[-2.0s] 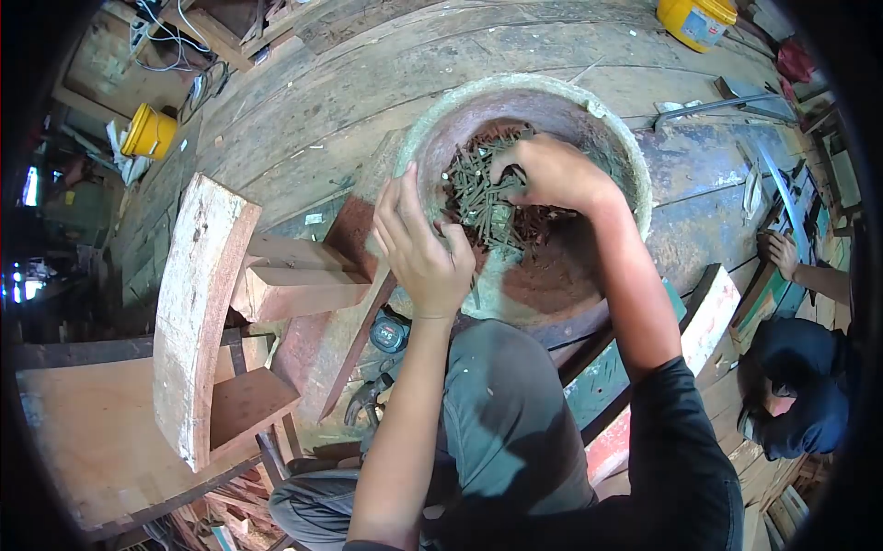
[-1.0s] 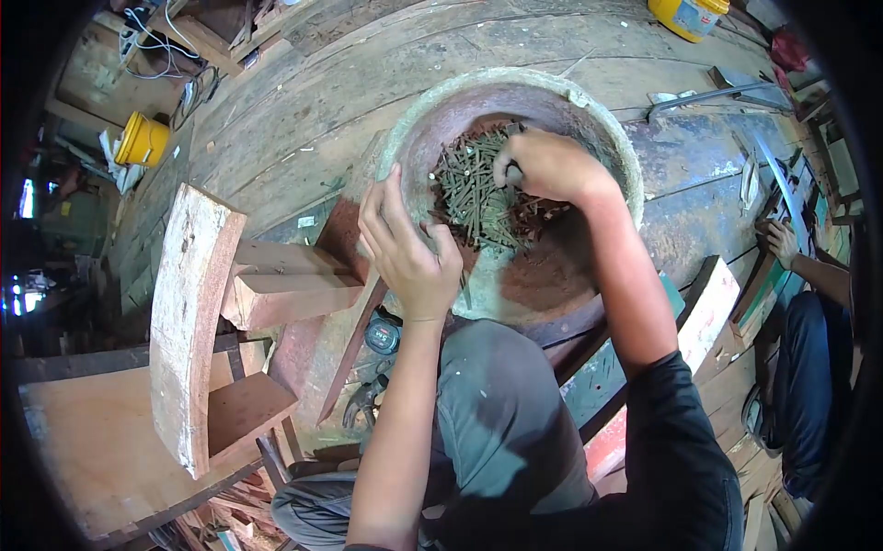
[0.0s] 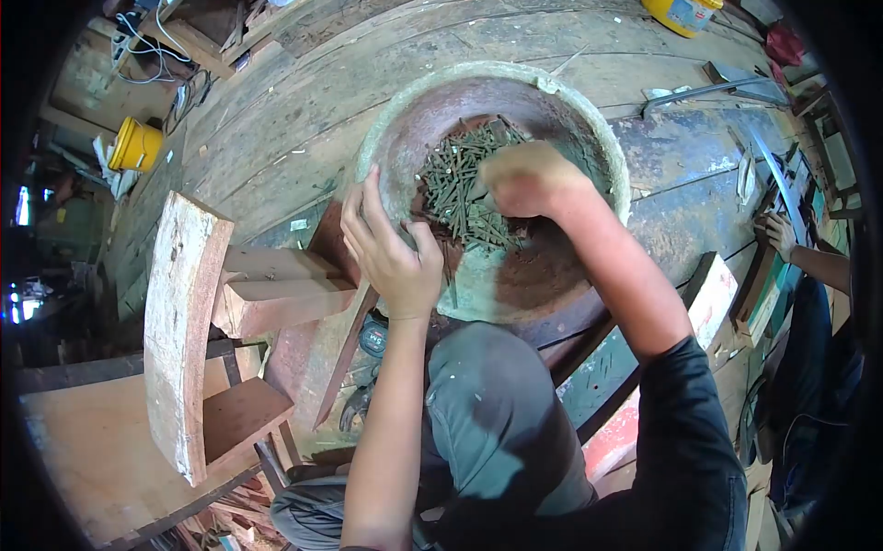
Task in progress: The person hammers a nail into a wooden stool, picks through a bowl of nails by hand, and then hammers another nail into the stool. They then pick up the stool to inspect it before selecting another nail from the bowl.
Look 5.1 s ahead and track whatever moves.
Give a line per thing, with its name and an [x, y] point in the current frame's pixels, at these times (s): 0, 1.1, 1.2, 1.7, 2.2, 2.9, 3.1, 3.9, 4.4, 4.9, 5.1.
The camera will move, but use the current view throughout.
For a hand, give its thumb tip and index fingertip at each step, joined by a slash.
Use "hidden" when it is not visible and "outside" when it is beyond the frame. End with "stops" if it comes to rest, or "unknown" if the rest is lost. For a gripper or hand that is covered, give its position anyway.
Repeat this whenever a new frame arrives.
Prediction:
pale green plastic bowl of nails: [491, 190] [492, 193] [492, 193] [493, 188] [493, 185] [494, 182] [495, 183] [471, 193] [497, 186] [496, 187] [490, 187]
left hand: [406, 222]/[371, 167] [405, 227]/[378, 172] [405, 227]/[378, 172] [405, 221]/[376, 166] [435, 208]/[415, 157] [451, 197]/[433, 153] [449, 203]/[436, 160] [443, 217]/[435, 169] [440, 202]/[432, 162] [439, 198]/[433, 172] [430, 196]/[425, 168]
right hand: [502, 190]/[482, 194] [482, 228]/[486, 195] [483, 223]/[484, 195] [501, 171]/[492, 171] [480, 170]/[488, 161] [460, 174]/[471, 168] [459, 182]/[469, 172] [463, 178]/[465, 169] [445, 167]/[459, 168] [441, 144]/[446, 136] [433, 127]/[433, 116]

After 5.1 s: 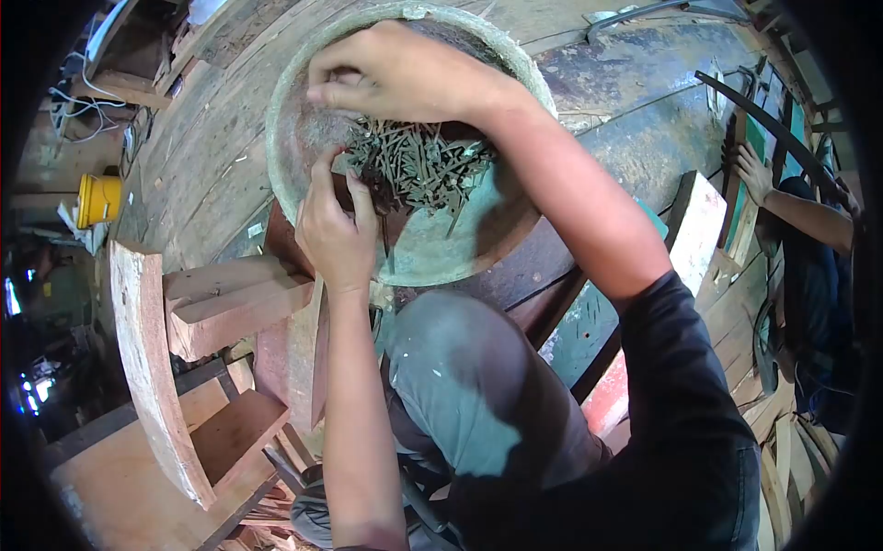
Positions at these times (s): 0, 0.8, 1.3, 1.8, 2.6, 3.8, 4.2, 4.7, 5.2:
pale green plastic bowl of nails: [411, 145] [414, 99] [440, 115] [462, 139] [494, 178] [527, 169] [533, 165] [539, 172] [539, 171]
left hand: [349, 171]/[337, 144] [349, 118]/[341, 87] [345, 187]/[302, 142] [293, 45]/[269, 17] [506, 227]/[454, 113] [477, 36]/outside [491, 34]/outside [503, 51]/outside [505, 48]/outside
right hand: [318, 101]/[322, 89] outside [531, 50]/[531, 13] [572, 79]/[580, 41] [538, 66]/[553, 48] [476, 117]/[494, 107] [541, 123]/[543, 104] [536, 118]/[543, 111] [549, 169]/[557, 163]

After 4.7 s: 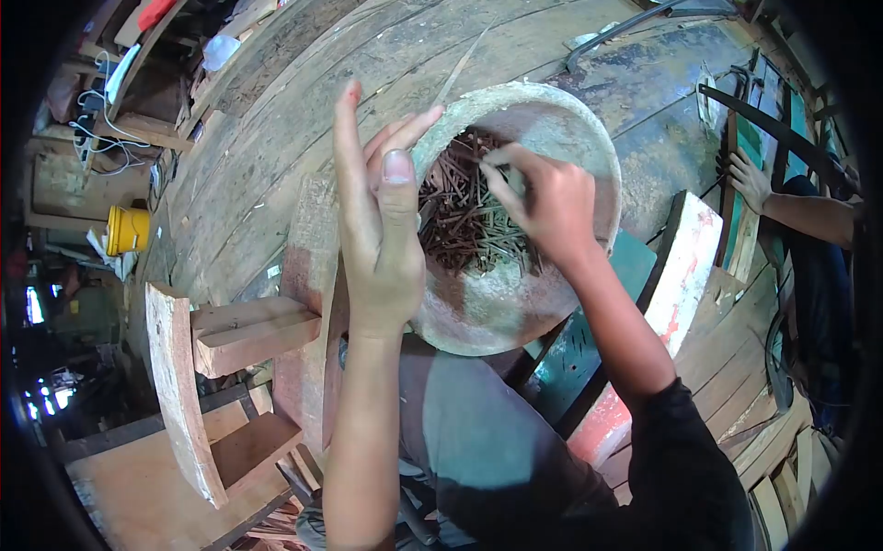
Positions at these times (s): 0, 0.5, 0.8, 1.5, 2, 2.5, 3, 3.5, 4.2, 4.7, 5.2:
pale green plastic bowl of nails: [502, 219] [502, 218] [499, 217] [494, 212] [499, 220] [532, 229] [512, 218] [427, 150] stops
claw hammer with dark handle: [406, 507] [406, 507] [406, 507] [406, 507] [406, 507] [406, 507] [406, 507] [406, 507] [406, 507] [361, 455] [363, 448]
thin rusty nail: hidden hidden hidden hidden hidden hidden [485, 171] [511, 216] [240, 511] [197, 494] [165, 477]
left hand: [388, 153]/[354, 85] [390, 150]/[354, 89] [384, 149]/[354, 91] [371, 141]/[359, 86] [390, 148]/[360, 95] [517, 146]/[461, 63] [458, 130]/[410, 55] [386, 157]/[332, 102] [235, 516]/[200, 506] [203, 532]/[183, 530] [171, 480]/[152, 477]
right hand: [489, 171]/[497, 162] [510, 216]/[518, 209] [512, 248]/[510, 227] [436, 156]/[436, 156] [444, 209]/[468, 189] [473, 182]/[486, 178] [502, 195]/[512, 184] [522, 240]/[533, 215] [307, 439]/[309, 427] [386, 454]/[367, 426] [383, 459]/[365, 432]

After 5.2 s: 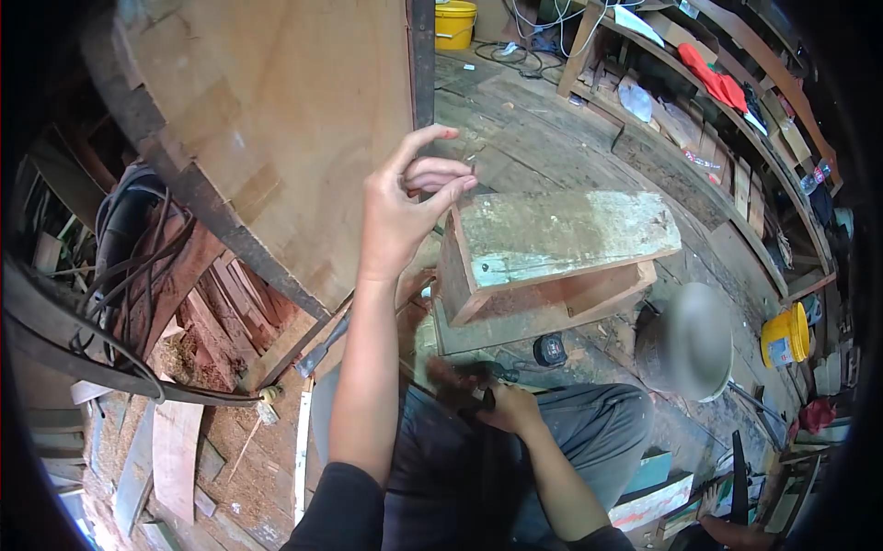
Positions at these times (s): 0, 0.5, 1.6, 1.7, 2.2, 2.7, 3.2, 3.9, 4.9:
claw hammer with dark handle: [487, 395] [480, 390] [486, 406] [486, 406] [486, 406] [486, 406] [490, 398] [483, 416] [468, 407]
thin rusty nail: [472, 168] [473, 179] [429, 183] [436, 183] [453, 190] [477, 191] [474, 188] [461, 199] [451, 200]
left hand: [468, 180]/[453, 133] [464, 187]/[450, 140] [424, 186]/[418, 149] [433, 189]/[431, 154] [444, 188]/[442, 155] [470, 195]/[459, 147] [467, 194]/[460, 150] [451, 203]/[445, 156] [441, 197]/[437, 160]
right hand: [478, 416]/[486, 386] [476, 415]/[474, 379] [552, 312]/[548, 278] [539, 242]/[534, 203] [501, 211]/[492, 193] [544, 357]/[534, 351] [471, 438]/[494, 396] [475, 432]/[473, 419] [445, 427]/[445, 408]

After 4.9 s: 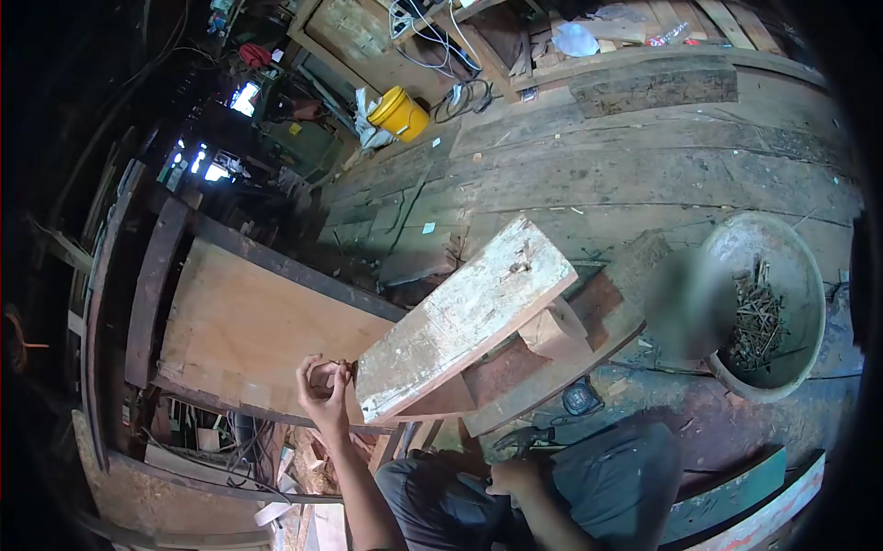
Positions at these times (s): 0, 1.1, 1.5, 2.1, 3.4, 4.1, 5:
claw hammer with dark handle: [517, 471] [524, 485] [450, 520] [275, 350] [291, 379] [304, 377] [284, 376]
left hand: [342, 369]/[320, 355] [346, 364]/[322, 349] [344, 365]/[323, 347] [342, 365]/[320, 344] [342, 366]/[313, 340] stops
right hand: [488, 494]/[498, 476] [499, 485]/[505, 457] outside/[471, 522] [305, 396]/[287, 346] [315, 400]/[283, 372] [323, 399]/[298, 364] [302, 394]/[271, 363]

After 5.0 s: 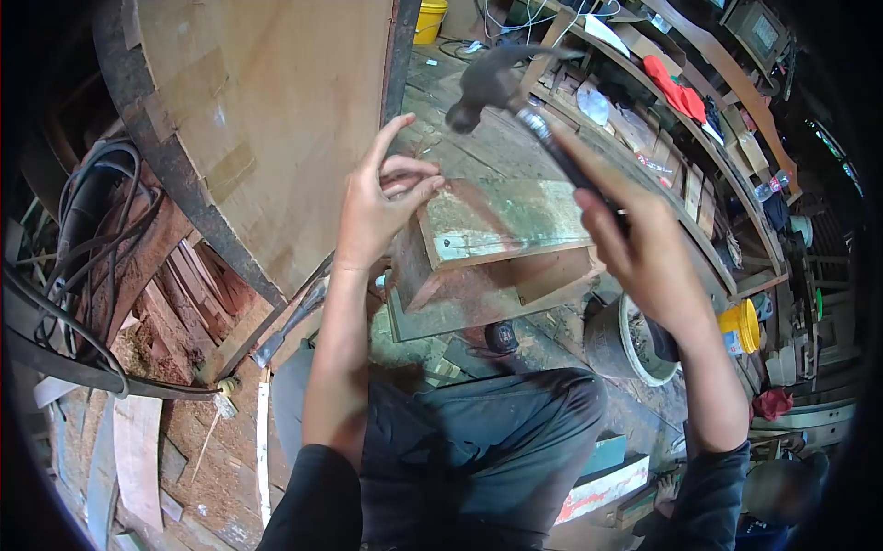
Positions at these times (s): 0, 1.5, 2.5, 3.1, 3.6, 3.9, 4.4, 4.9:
claw hammer with dark handle: [559, 154] [526, 269] [552, 208] [569, 144] [586, 136] [570, 240] [525, 389] [518, 407]
left hand: [438, 177]/[412, 118] [444, 239]/[418, 136] [444, 186]/[419, 122] [440, 188]/[411, 122] [437, 186]/[408, 119] [439, 186]/[406, 117] [362, 183]/[336, 144] [318, 256]/[303, 228]
right hand: [584, 197]/[565, 129] [568, 278]/[526, 259] [574, 256]/[566, 207] [587, 190]/[578, 126] [601, 190]/[597, 126] [582, 287]/[580, 234] [515, 400]/[523, 371] [511, 409]/[515, 373]

